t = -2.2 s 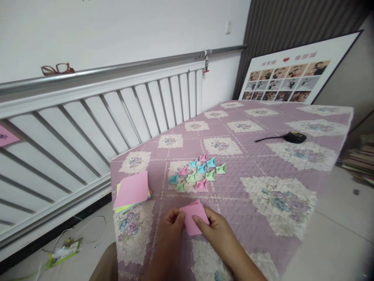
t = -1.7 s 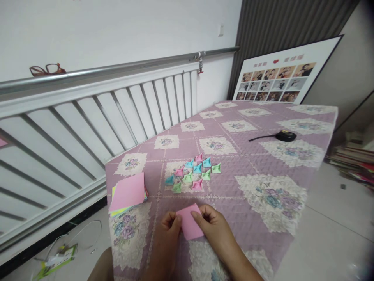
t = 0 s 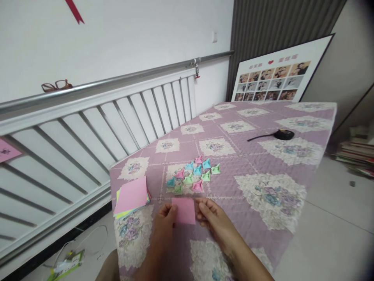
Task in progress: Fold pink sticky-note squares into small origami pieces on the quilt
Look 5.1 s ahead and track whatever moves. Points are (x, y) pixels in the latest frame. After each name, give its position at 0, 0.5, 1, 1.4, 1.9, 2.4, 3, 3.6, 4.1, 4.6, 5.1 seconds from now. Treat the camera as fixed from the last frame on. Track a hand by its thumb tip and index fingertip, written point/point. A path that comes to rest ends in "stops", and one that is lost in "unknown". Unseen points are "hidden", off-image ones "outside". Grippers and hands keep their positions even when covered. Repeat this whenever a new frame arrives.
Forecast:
folded pink paper square: (184, 211) (186, 212) (185, 216) (181, 213) (179, 213) (182, 217) (187, 220) (187, 221) (188, 221) (189, 223) (186, 221)
left hand: (178, 205)/(178, 211) (180, 209)/(181, 212) (183, 213)/(184, 212) (178, 211)/(180, 212) (176, 210)/(176, 212) (180, 214)/(182, 212) (184, 217)/(186, 214) stops
right hand: (197, 202)/(194, 203) (189, 211)/(193, 219) (189, 214)/(195, 222) (190, 211)/(194, 219) (190, 212)/(194, 220) (187, 212)/(191, 218) (189, 210)/(190, 214) (189, 211)/(194, 218) (190, 209)/(195, 217) (191, 206)/(195, 215) (185, 221)/(183, 220)

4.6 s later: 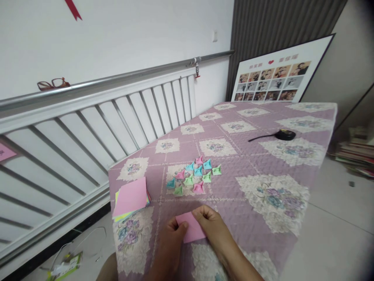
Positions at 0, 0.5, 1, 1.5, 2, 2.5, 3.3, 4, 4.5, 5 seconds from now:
folded pink paper square: (191, 226) (187, 225) (183, 222) (183, 223) (185, 213) (186, 206) (188, 207) (190, 209) (188, 212) (180, 222)
left hand: (189, 222)/(189, 218) (187, 222)/(188, 217) (182, 218)/(183, 217) (181, 219)/(183, 218) (181, 215)/(181, 214) (194, 213)/(195, 220) (195, 216)/(195, 224) (183, 213)/(182, 224) (184, 213)/(183, 209) (182, 217)/(182, 215)
right hand: (192, 210)/(197, 219) (186, 225)/(184, 223) (191, 222)/(199, 229) (193, 225)/(199, 229) (192, 216)/(201, 225) (192, 211)/(194, 219) (196, 209)/(198, 216) (187, 217)/(190, 222) (184, 221)/(187, 226) (181, 229)/(183, 234)

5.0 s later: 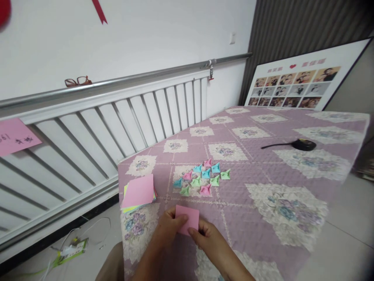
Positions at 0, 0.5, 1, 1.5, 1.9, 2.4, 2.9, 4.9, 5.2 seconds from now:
folded pink paper square: (187, 221) (191, 212) (189, 209) (191, 213) (192, 218) (194, 219) (186, 213) (169, 267) (168, 279)
left hand: (189, 216)/(188, 215) (175, 205)/(178, 205) (188, 217)/(189, 222) (194, 224)/(194, 221) (193, 231)/(194, 226) (197, 229)/(198, 226) (193, 224)/(191, 226) outside/(165, 250) unknown
right hand: (188, 228)/(189, 233) (190, 220)/(190, 225) (187, 217)/(186, 218) (190, 215)/(189, 216) (197, 209)/(200, 219) (200, 207)/(204, 219) (190, 220)/(196, 227) (174, 274)/(181, 253) (172, 273)/(177, 250)

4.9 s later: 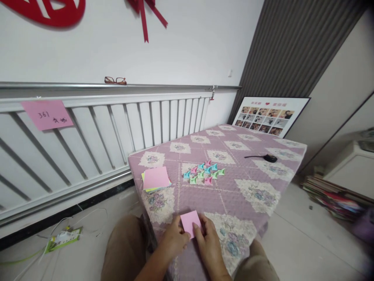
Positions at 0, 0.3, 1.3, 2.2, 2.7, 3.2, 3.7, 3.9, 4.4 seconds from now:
folded pink paper square: (191, 224) (191, 230) (188, 237) (188, 239) stops
right hand: (197, 225)/(199, 215) (194, 226)/(196, 214) (190, 236)/(193, 224) (190, 237)/(190, 228) (193, 236)/(193, 236) (194, 239)/(193, 241) (194, 240)/(192, 242) (194, 241)/(193, 243) (194, 243)/(192, 247)

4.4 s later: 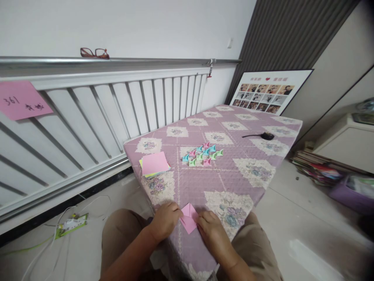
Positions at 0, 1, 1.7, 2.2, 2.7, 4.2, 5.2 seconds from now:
left hand: (181, 215)/(181, 218) (181, 218)/(183, 220) (183, 221)/(185, 220) (183, 219)/(187, 218) (183, 212)/(183, 215) (182, 219)/(181, 220) (185, 223)/(191, 218)
right hand: (197, 220)/(195, 224) (197, 222)/(193, 222) (202, 222)/(194, 218) (198, 218)/(196, 222) (197, 216)/(198, 220) (196, 221)/(194, 222) (206, 225)/(199, 221)

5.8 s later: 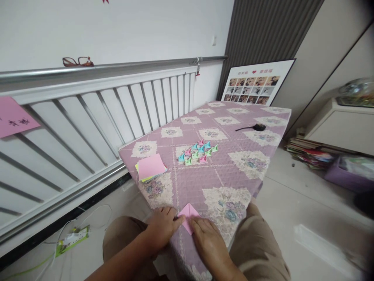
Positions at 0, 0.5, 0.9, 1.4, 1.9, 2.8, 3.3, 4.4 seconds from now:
left hand: (177, 223)/(183, 217) (179, 224)/(184, 216) (188, 232)/(194, 222) (189, 232)/(195, 223) (189, 231)/(195, 223) (189, 230)/(194, 221) (185, 231)/(190, 222) (188, 237)/(193, 226)
right hand: (198, 229)/(188, 219) (193, 228)/(185, 220) (205, 229)/(197, 221) (194, 211)/(192, 208) (195, 208)/(194, 211) (195, 215)/(196, 219) (195, 221)/(194, 224) (196, 233)/(189, 220)

